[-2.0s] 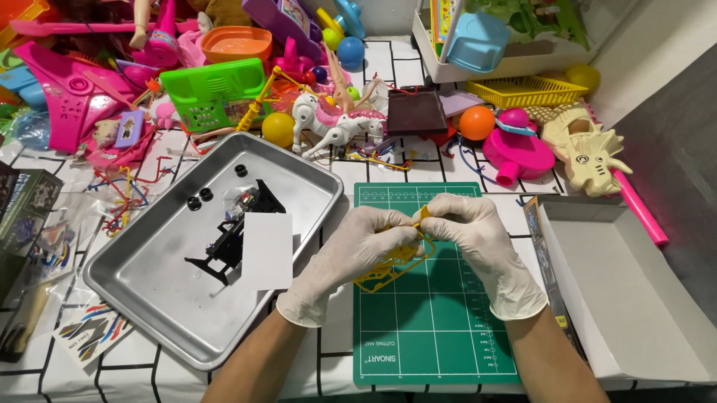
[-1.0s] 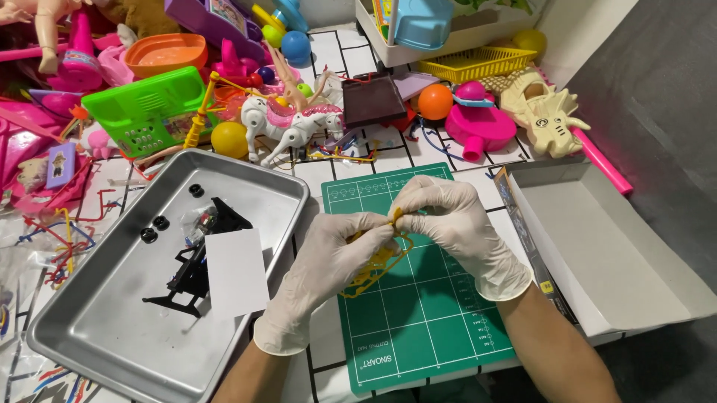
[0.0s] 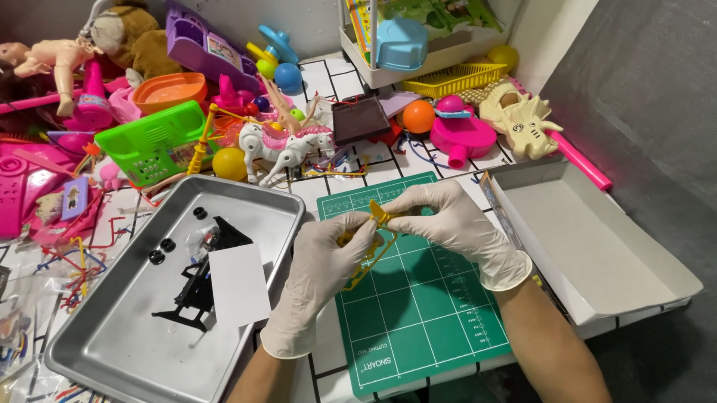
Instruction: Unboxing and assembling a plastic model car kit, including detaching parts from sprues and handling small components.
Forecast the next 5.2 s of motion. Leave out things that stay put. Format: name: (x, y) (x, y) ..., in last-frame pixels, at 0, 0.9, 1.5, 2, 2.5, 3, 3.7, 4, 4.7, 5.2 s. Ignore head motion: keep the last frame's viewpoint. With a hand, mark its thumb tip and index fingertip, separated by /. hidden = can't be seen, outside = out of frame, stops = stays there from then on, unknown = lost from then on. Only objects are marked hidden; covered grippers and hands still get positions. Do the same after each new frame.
yellow plastic car body shell: (361, 252) (367, 243) (360, 235) (362, 236) (360, 235) (357, 231) (175, 241) (104, 279) (93, 286) (98, 287)
yellow plastic sprue frame: (379, 255) (378, 248) (388, 234) (388, 239) (385, 235) (385, 230) (179, 197) (82, 233) (70, 243) (75, 245)
small yellow spoiler piece: (379, 213) (377, 219) (378, 209) (377, 215) (377, 219) (388, 187) hidden hidden (253, 230) (253, 230)
white-backed decal sheet: (239, 285) (239, 285) (239, 285) (239, 285) (239, 285) (239, 285) (239, 285) (239, 285) (211, 205) (220, 208)
left hand: (378, 224)/(388, 225) (378, 224)/(387, 210) (376, 223)/(375, 202) (381, 230)/(372, 194) (383, 226)/(375, 212) (377, 223)/(381, 210) (85, 239)/(87, 219) outside outside outside
right hand: (385, 229)/(378, 210) (381, 218)/(378, 207) (391, 207)/(383, 202) (393, 221)/(383, 218) (389, 219)/(380, 219) (399, 190)/(390, 183) (285, 216)/(277, 213) (246, 268)/(241, 236) (231, 202)/(224, 201) (250, 262)/(194, 254)

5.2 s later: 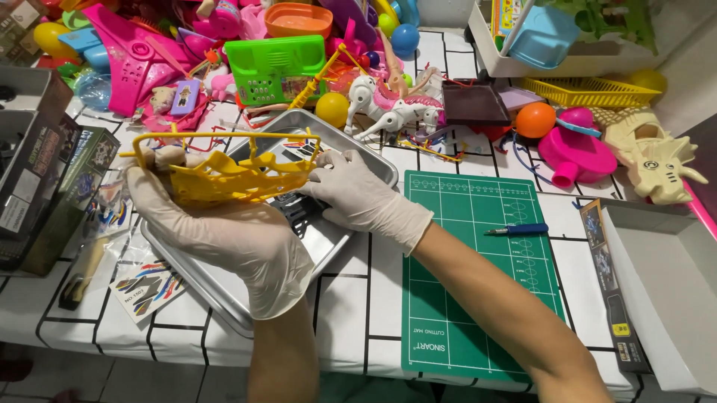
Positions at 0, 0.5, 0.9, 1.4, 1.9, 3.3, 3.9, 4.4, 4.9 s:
yellow plastic car body shell: (235, 181) (293, 173) (382, 172) (469, 212) (478, 209) (460, 203) (469, 198) (447, 191) (458, 177)
yellow plastic sprue frame: (229, 135) (314, 130) (411, 131) (500, 210) (504, 226) (486, 209) (494, 217) (495, 181) (503, 176)
black model car chassis: (294, 209) (271, 233) (280, 233) stops
left hand: (137, 182)/(150, 156) (219, 148)/(221, 131) (335, 122)/(350, 101) (471, 173)/(470, 155) (502, 228)/(501, 206) (473, 213)/(478, 197) (486, 214)/(488, 195) (462, 172)/(455, 156) (485, 202)/(470, 172)
right hand: (329, 207)/(284, 181) (299, 216)/(281, 187) (437, 156)/(422, 138) (493, 170)/(491, 159) (498, 179)/(496, 173) (488, 189)/(491, 188) (510, 169)/(503, 168) (474, 201)/(472, 192) (479, 198)/(479, 190)

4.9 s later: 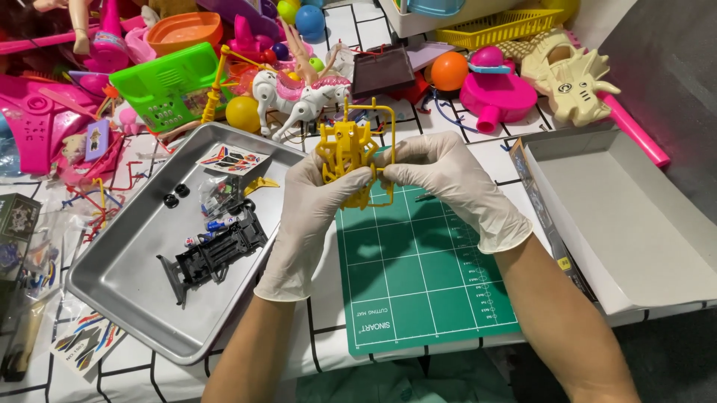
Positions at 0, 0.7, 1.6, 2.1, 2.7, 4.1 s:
yellow plastic car body shell: (347, 157) (351, 152) (332, 136) (328, 133) (337, 134) (321, 126)
yellow plastic sprue frame: (393, 143) (397, 138) (412, 107) (417, 101) (422, 104) (565, 61)
left hand: (379, 175)/(361, 148) (373, 171)/(364, 150) (376, 172)/(359, 152) (374, 165)/(358, 148) (371, 168)/(363, 145) (352, 155)/(346, 138)
right hand: (377, 171)/(378, 163) (379, 167)/(383, 161) (390, 133)/(393, 125) (376, 170)/(384, 122) (383, 174)/(379, 149) (483, 116)/(482, 91)

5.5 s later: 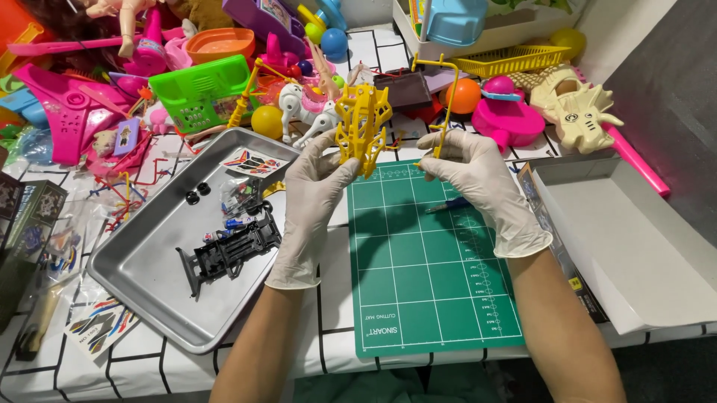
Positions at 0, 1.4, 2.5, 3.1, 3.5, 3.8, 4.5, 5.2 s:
yellow plastic car body shell: (362, 127) (341, 116) (263, 100) (282, 101) (353, 123) (405, 159) (410, 150) (346, 135)
yellow plastic sprue frame: (449, 110) (443, 127) (394, 142) (372, 146) stops
left hand: (364, 158)/(343, 126) (349, 145)/(326, 118) (290, 132)/(258, 113) (300, 134)/(271, 114) (359, 149)/(335, 113) (391, 190)/(380, 150) (385, 185)/(383, 147) (317, 154)/(310, 133)
right hand: (416, 166)/(418, 143) (410, 197)/(406, 162) (431, 161)/(430, 146) (451, 142)/(444, 114) (408, 159)/(405, 125) (426, 144)/(428, 120) (443, 134)/(441, 118) (439, 138)/(439, 116)

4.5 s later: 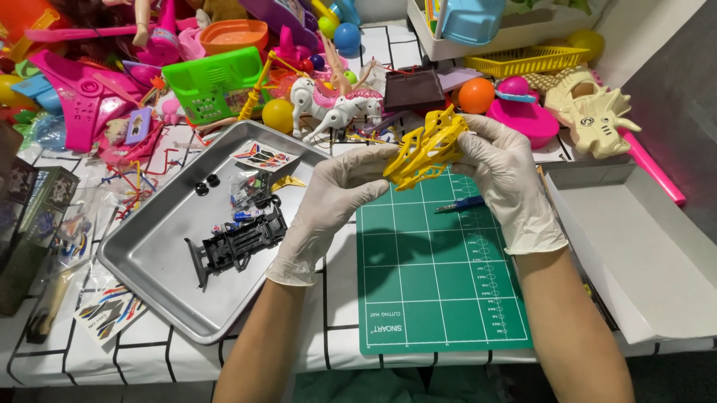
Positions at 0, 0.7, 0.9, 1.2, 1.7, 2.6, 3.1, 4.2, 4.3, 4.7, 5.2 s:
yellow plastic car body shell: (426, 149) (369, 134) (252, 136) (168, 191) (163, 216) (176, 226) stops
black model car chassis: (239, 241) (239, 241) (239, 241) (239, 241) (239, 241) (239, 268) (234, 276) stops
clear bag of small parts: (250, 188) (250, 188) (250, 188) (250, 188) (250, 188) (250, 188) (249, 192) (408, 191) (406, 190) (398, 190) (393, 194)
left hand: (397, 184)/(396, 145) (330, 150)/(324, 128) (203, 155)/(197, 126) (126, 211)/(120, 190) (129, 227)/(119, 207) (251, 271)/(228, 256) (265, 194)/(261, 181) (412, 167)/(411, 169) (412, 167)/(411, 171) (407, 172)/(408, 179) (418, 189)/(413, 183)
right hand: (457, 134)/(456, 117) (453, 138)/(453, 116) (445, 141)/(440, 124) (438, 153)/(433, 133) (429, 159)/(423, 145) (430, 160)/(423, 144) (429, 161)/(423, 144) (417, 174)/(408, 149) (416, 170)/(413, 162) (413, 176)/(411, 177) (411, 188)/(411, 186)

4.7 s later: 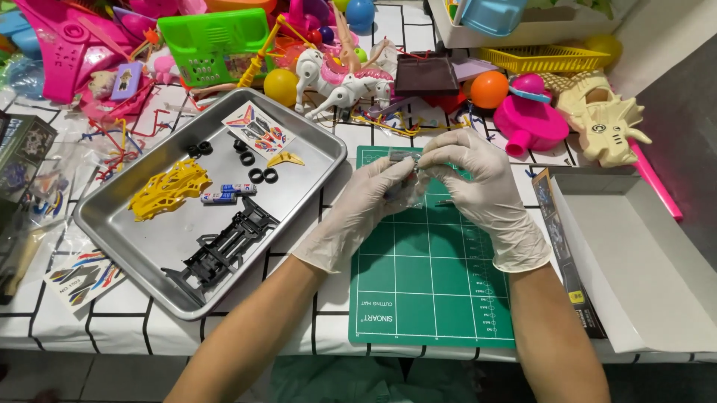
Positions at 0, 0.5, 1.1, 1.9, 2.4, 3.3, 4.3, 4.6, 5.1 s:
clear bag of small parts: (406, 177) (400, 181) (391, 180) (379, 163) (383, 166) (382, 166) (390, 167) (382, 165) (388, 167)
left hand: (415, 160)/(414, 166) (425, 178)/(418, 171) (416, 181)/(410, 170) (402, 157)/(385, 148) (417, 173)/(393, 147) (420, 173)/(398, 142) (426, 173)/(406, 144) (416, 164)/(398, 144) (414, 163)/(400, 142)
right hand: (421, 164)/(419, 164) (417, 177)/(418, 174) (408, 183)/(403, 188) (428, 151)/(435, 132) (423, 164)/(427, 135) (414, 178)/(413, 148) (421, 182)/(417, 151) (420, 165)/(416, 155) (423, 170)/(417, 162)

